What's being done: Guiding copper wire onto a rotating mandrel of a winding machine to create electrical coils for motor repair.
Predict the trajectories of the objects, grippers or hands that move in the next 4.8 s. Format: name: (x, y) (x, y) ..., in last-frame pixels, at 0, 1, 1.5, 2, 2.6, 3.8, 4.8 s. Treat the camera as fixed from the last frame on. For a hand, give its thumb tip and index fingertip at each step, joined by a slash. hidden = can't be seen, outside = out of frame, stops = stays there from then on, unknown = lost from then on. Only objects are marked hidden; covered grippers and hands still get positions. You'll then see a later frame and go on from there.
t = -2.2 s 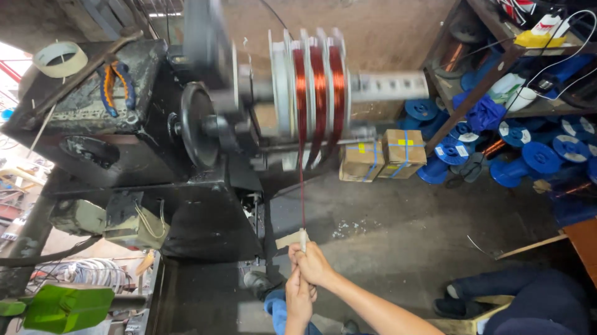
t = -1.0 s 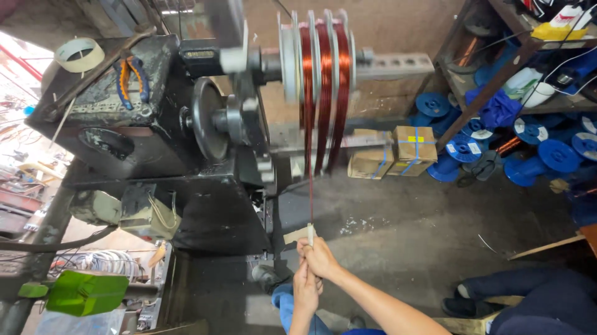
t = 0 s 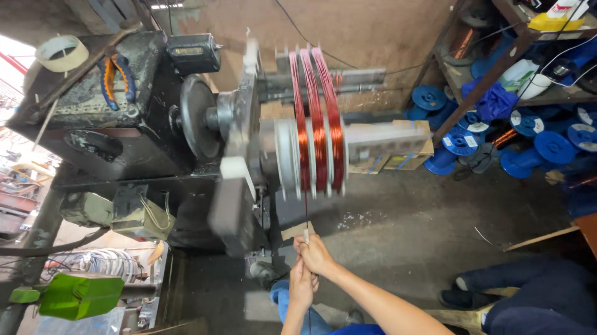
white wire guide tube: (307, 238) (306, 235) (305, 236) (306, 226) (312, 242) (308, 238) (309, 236)
copper wire strand: (307, 210) (305, 191) (304, 219) (305, 186) (312, 217) stops

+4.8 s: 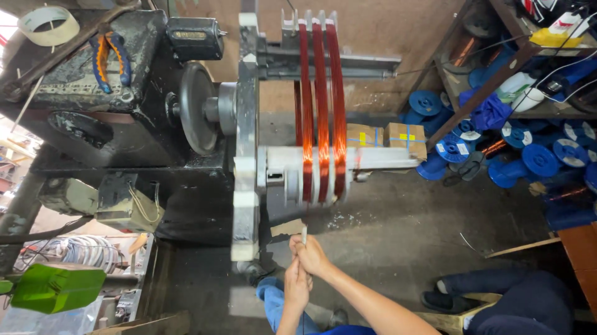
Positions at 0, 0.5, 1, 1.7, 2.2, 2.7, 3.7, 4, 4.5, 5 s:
white wire guide tube: (304, 235) (304, 224) (305, 240) (304, 237) (302, 223) (303, 240) (303, 244) (304, 231) (305, 233) (305, 219)
copper wire strand: (305, 215) (306, 195) (311, 201) (306, 213) (303, 192) (306, 214) (307, 209) (306, 196) (310, 203) (306, 199)
left hand: (304, 259)/(312, 262) (303, 252)/(311, 258) (304, 265)/(311, 271) (304, 258)/(311, 263) (303, 251)/(311, 255) (304, 262)/(312, 267) (304, 266)/(310, 273) (305, 259)/(312, 261) (304, 255)/(312, 263) (307, 246)/(312, 253)
right hand: (298, 248)/(296, 254) (297, 240)/(296, 247) (297, 253)/(296, 259) (297, 247)/(297, 254) (297, 238)/(295, 245) (298, 250)/(296, 257) (298, 256)/(296, 263) (298, 248)/(296, 254) (299, 243)/(298, 249) (301, 236)/(299, 241)

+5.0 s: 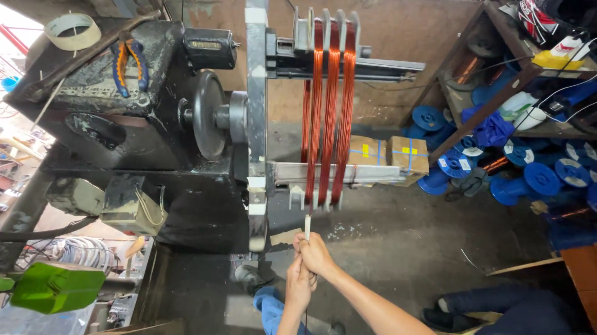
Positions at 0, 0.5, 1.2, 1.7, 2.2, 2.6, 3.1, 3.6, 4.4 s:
white wire guide tube: (307, 230) (307, 234) (305, 250) (302, 251) (303, 252) (303, 242) (305, 238) (303, 262) (306, 246)
copper wire strand: (309, 210) (313, 191) (308, 222) (304, 220) (307, 202) (305, 227) (309, 211) stops
left hand: (308, 257)/(312, 265) (305, 262)/(313, 268) (306, 273)/(312, 275) (305, 273)/(310, 274) (304, 275)/(309, 270) (304, 262)/(311, 260) (306, 265)/(310, 272) (305, 285)/(310, 290) (307, 271)/(312, 277)
right hand: (303, 247)/(301, 252) (301, 248)/(298, 256) (301, 259)/(299, 267) (301, 264)/(299, 268) (299, 262)/(297, 267) (299, 250)/(295, 256) (300, 254)/(297, 260) (299, 273)/(297, 280) (301, 261)/(299, 267)

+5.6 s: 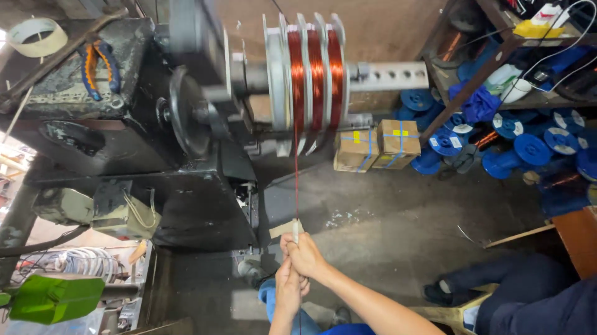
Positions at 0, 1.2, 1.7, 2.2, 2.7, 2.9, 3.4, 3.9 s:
white wire guide tube: (296, 233) (300, 244) (303, 236) (299, 232) (305, 233) (309, 222) (305, 220) (304, 230)
copper wire strand: (297, 186) (302, 209) (305, 189) (299, 205) (307, 203) stops
left hand: (299, 260)/(305, 264) (302, 264)/(308, 269) (305, 263)/(313, 265) (302, 260)/(308, 266) (307, 259)/(312, 259) (307, 253)/(315, 253) (309, 255)/(315, 248) (305, 258)/(313, 265)

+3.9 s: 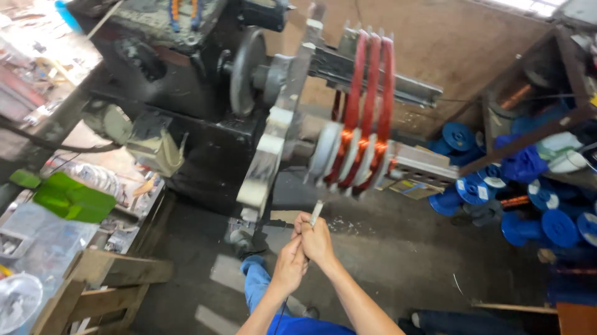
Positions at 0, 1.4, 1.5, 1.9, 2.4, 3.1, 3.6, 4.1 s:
white wire guide tube: (315, 215) (324, 207) (323, 209) (322, 216) (315, 213) (311, 211) (307, 232) (313, 211)
copper wire strand: (326, 192) (347, 154) (346, 158) (341, 173) (333, 178) (322, 184) (320, 199) (321, 187)
left hand: (306, 241)/(312, 250) (313, 238)/(316, 246) (313, 241)/(316, 250) (309, 246)/(313, 254) (305, 251)/(315, 248) (304, 243)/(308, 252) (303, 256)/(305, 262) (306, 239)/(308, 249)
right hand: (304, 229)/(300, 234) (310, 227)/(306, 232) (309, 229)/(305, 234) (308, 235)/(303, 239) (299, 231)/(293, 231) (301, 231)/(298, 235) (299, 245)/(294, 249) (305, 227)/(301, 233)

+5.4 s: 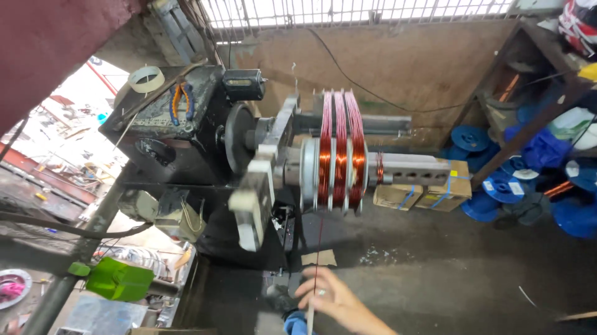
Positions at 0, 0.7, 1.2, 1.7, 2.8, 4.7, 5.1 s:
white wire guide tube: hidden hidden (318, 322) (324, 322) (316, 301) (301, 308) (323, 319)
copper wire strand: hidden (320, 245) (319, 249) (325, 250) (320, 227) (298, 190) (322, 237)
right hand: (310, 299)/(304, 274) (317, 274)/(310, 280) (317, 285)/(315, 293) (323, 284)/(318, 290) (315, 258)/(306, 263) (293, 217)/(288, 223) (314, 288)/(307, 289)

